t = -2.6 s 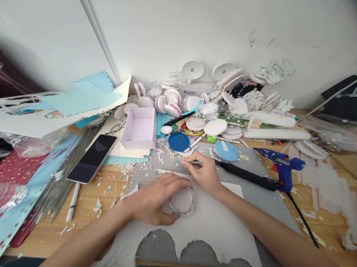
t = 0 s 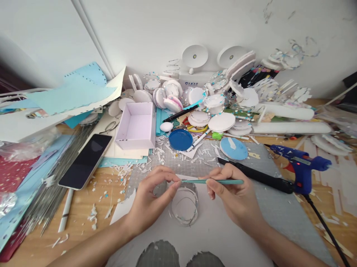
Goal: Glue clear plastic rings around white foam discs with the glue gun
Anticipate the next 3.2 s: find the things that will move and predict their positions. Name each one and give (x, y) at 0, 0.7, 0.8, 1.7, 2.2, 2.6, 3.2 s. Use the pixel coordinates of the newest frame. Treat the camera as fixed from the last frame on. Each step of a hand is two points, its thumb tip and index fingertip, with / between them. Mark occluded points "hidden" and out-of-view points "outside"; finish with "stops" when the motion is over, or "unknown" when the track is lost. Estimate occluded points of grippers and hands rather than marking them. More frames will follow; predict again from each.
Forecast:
teal tweezers: (215, 182) (228, 180) (191, 198) (167, 216) (166, 221) (168, 225) (170, 227)
blue hot glue gun: (301, 165) (301, 165) (301, 165) (301, 165) (352, 143) (237, 176) (232, 182)
left hand: (178, 184)/(181, 185) (169, 184)/(177, 208) (175, 193)/(189, 207) (166, 180)/(170, 205) (173, 186)/(171, 217) (178, 195)/(173, 226) (181, 201)/(176, 231)
right hand: (208, 181)/(218, 188) (214, 179)/(222, 183) (198, 215)/(194, 230) unknown

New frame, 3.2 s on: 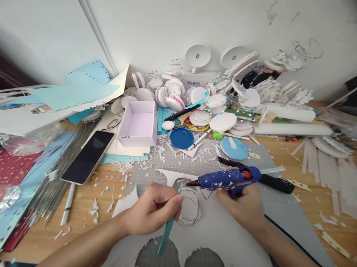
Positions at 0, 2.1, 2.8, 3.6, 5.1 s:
teal tweezers: (170, 221) (169, 218) (191, 210) (240, 173) (241, 194)
blue hot glue gun: (231, 179) (306, 168) stops
white foam disc with coiled rings: (189, 207) (189, 207) (189, 207) (189, 205) (191, 198)
left hand: (182, 196)/(176, 226) (169, 175)/(178, 203) (167, 173)/(161, 201) (186, 194)/(184, 190) (189, 188)/(179, 186)

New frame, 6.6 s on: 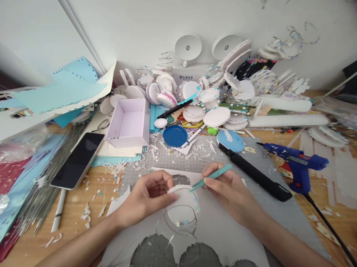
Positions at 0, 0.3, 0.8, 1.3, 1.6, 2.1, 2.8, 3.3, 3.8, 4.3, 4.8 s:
teal tweezers: (211, 177) (213, 174) (212, 179) (211, 178) (209, 179) (223, 165) (215, 170) (212, 171) stops
white foam disc with coiled rings: (182, 205) (181, 202) (182, 202) (182, 202) (181, 203) (176, 200) (150, 190) (150, 191) (149, 195) (167, 193) (167, 192)
left hand: (180, 195)/(171, 192) (178, 190)/(170, 188) (179, 192)/(170, 190) (180, 192)/(171, 191) (180, 192)/(171, 190) (176, 188)/(172, 186) (155, 163)/(165, 163) (140, 151)/(153, 153) (151, 213)/(157, 181) (169, 212)/(184, 182) (165, 221)/(170, 172)
right hand: (206, 177)/(208, 177) (210, 173)/(211, 175) (204, 180)/(207, 180) (205, 181)/(208, 182) (205, 179)/(207, 181) (218, 164)/(221, 163) (211, 168)/(216, 169) (209, 168)/(214, 171) (209, 171)/(215, 171) (210, 170)/(215, 171) (205, 171)/(211, 173)

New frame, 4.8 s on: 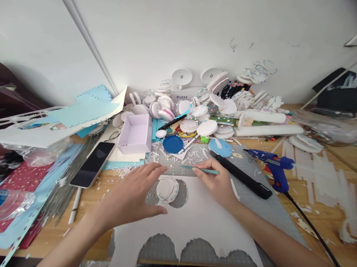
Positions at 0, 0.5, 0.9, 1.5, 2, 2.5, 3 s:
teal tweezers: (201, 170) (192, 167) (211, 173) (202, 182) (201, 180) (203, 169) (208, 170)
left hand: (164, 209)/(168, 170) (155, 163)/(160, 164) (168, 175)/(170, 179) (170, 179)/(173, 181) (171, 181)/(175, 183) (163, 173)/(165, 159) (148, 167)/(160, 172)
right hand: (195, 169)/(200, 172) (186, 168)/(189, 169) (203, 174)/(211, 176) (198, 183)/(205, 182) (198, 179)/(205, 181) (203, 168)/(208, 170) (204, 169)/(211, 173)

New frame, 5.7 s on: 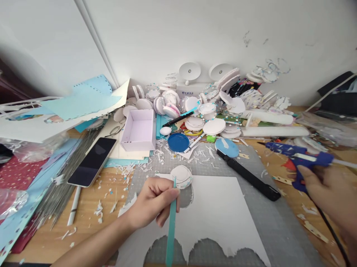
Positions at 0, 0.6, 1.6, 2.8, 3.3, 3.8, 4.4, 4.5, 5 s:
teal tweezers: (172, 220) (177, 218) (180, 221) (177, 220) (173, 219) (190, 224) (236, 186) (236, 180) (224, 175)
blue hot glue gun: hidden (235, 178) (229, 178) (296, 162) (289, 163) (277, 163) stops
left hand: (179, 188)/(175, 213) (190, 195)/(177, 220) (192, 202)/(180, 225) (187, 196)/(180, 224) (182, 192)/(176, 221) (191, 194)/(188, 226) (148, 157)/(159, 172) (149, 158)/(159, 166) (177, 191)/(185, 160)

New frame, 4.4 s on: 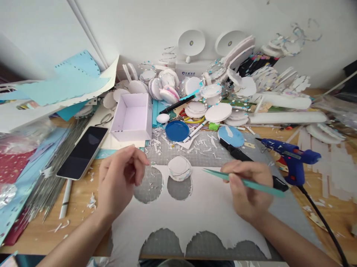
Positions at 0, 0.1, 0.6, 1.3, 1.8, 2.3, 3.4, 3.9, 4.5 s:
teal tweezers: (243, 182) (242, 175) (229, 168) (232, 165) (236, 171) (230, 171) (224, 176) (232, 173) (250, 194)
white foam disc with coiled rings: (180, 168) (180, 168) (181, 170) (191, 181) (194, 196) (199, 202) (200, 200) (196, 201) (183, 193)
left hand: (138, 149)/(150, 167) (139, 150)/(151, 160) (174, 185)/(183, 151) (183, 199)/(181, 153) (183, 218)/(186, 160) (184, 215)/(190, 167) (184, 211)/(191, 171) (179, 209)/(190, 170) (168, 201)/(184, 167)
right hand: (230, 176)/(232, 176) (231, 169)/(233, 170) (228, 165)/(231, 170) (238, 162)/(241, 167) (237, 168)/(239, 172) (231, 175)/(228, 173) (226, 173)/(225, 175) (233, 174)/(233, 174) (239, 201)/(239, 197)

